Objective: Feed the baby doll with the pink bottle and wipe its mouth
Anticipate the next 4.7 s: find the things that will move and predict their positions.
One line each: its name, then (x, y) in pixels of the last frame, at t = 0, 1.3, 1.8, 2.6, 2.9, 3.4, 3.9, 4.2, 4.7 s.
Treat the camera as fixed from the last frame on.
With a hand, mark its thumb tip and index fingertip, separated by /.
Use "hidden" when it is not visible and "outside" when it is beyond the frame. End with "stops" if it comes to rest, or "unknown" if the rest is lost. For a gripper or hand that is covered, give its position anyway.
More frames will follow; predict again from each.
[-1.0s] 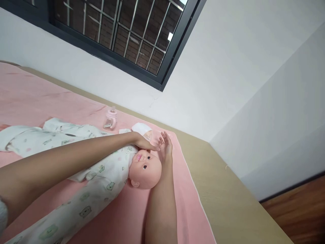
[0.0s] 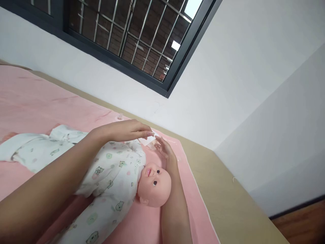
white tissue: (150, 138) (150, 141) (154, 149) (143, 185) (141, 182) (144, 172) (149, 168) (146, 179) (149, 174)
left hand: (153, 135)/(151, 139) (146, 136)/(150, 128) (161, 139)/(163, 137) (140, 170)/(132, 172) (138, 167)/(132, 169) (138, 159)/(140, 167) (144, 156)/(145, 163) (139, 163)/(145, 173) (143, 159)/(144, 167)
right hand: (160, 136)/(156, 136) (162, 133)/(161, 136) (157, 134)/(157, 138) (152, 146)/(152, 147) (153, 147)/(152, 149) (155, 149)/(154, 150) stops

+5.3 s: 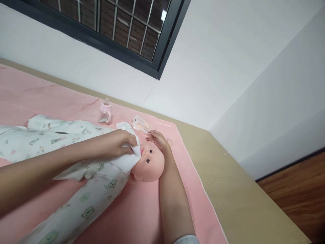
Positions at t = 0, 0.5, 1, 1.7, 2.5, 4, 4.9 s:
white tissue: (129, 159) (132, 149) (134, 150) (133, 152) (139, 127) (142, 120) (143, 124)
left hand: (131, 150)/(133, 157) (129, 142)/(127, 146) (134, 139)/(133, 144) (133, 142)/(135, 149) (139, 118)/(140, 122) (100, 90)/(107, 92) (104, 106)/(102, 97)
right hand: (150, 132)/(149, 132) (150, 132)/(149, 132) (150, 132)/(149, 132) (150, 132)/(149, 132) (144, 118)/(143, 114) (149, 121)/(148, 115) (160, 131)/(160, 129)

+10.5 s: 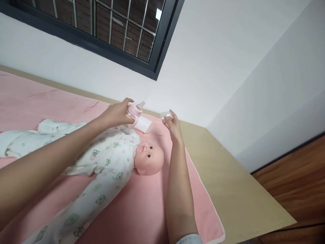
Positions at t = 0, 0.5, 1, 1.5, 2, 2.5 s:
pink baby bottle: (134, 113) (142, 113) (144, 115) (154, 116) (172, 134) (173, 134)
clear bottle cap: (167, 117) (151, 106) (153, 108) (168, 109) (177, 128) (179, 128)
left hand: (133, 119)/(133, 103) (139, 121)/(139, 98) (141, 122)/(142, 98) (139, 120)/(139, 97) (132, 121)/(134, 112) (118, 123)/(129, 120)
right hand: (165, 117)/(170, 110) (134, 114)/(152, 95) (135, 112)/(151, 97) (155, 112)/(171, 98) (170, 131)/(182, 122) (174, 124)/(184, 122)

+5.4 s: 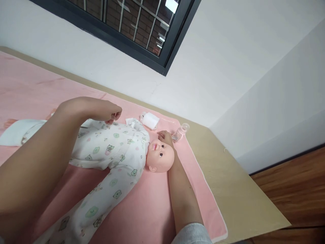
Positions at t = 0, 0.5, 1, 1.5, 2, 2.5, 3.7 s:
pink baby bottle: (179, 134) (179, 134) (179, 133) (179, 132) (160, 116) (150, 116) (148, 116)
clear bottle cap: (185, 127) (185, 127) (186, 127) (185, 126) (177, 111) (162, 111) (164, 112)
right hand: (160, 136)/(156, 133) (161, 136)/(157, 133) (179, 127)/(175, 123) (181, 125)/(188, 123) (171, 111)/(175, 104) (154, 112)/(158, 104) (161, 112)/(162, 104)

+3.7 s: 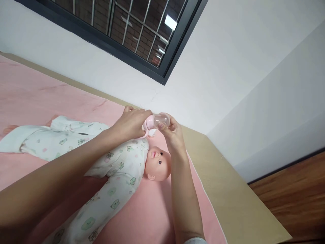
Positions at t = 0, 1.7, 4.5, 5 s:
pink baby bottle: (148, 123) (113, 114) (115, 117) (115, 114)
clear bottle cap: (164, 121) (174, 139) (175, 145) (175, 145)
left hand: (140, 128)/(147, 122) (113, 119)/(112, 109) (126, 96)/(124, 98) (120, 118)/(117, 111)
right hand: (160, 121)/(162, 113) (176, 137)/(174, 134) unknown

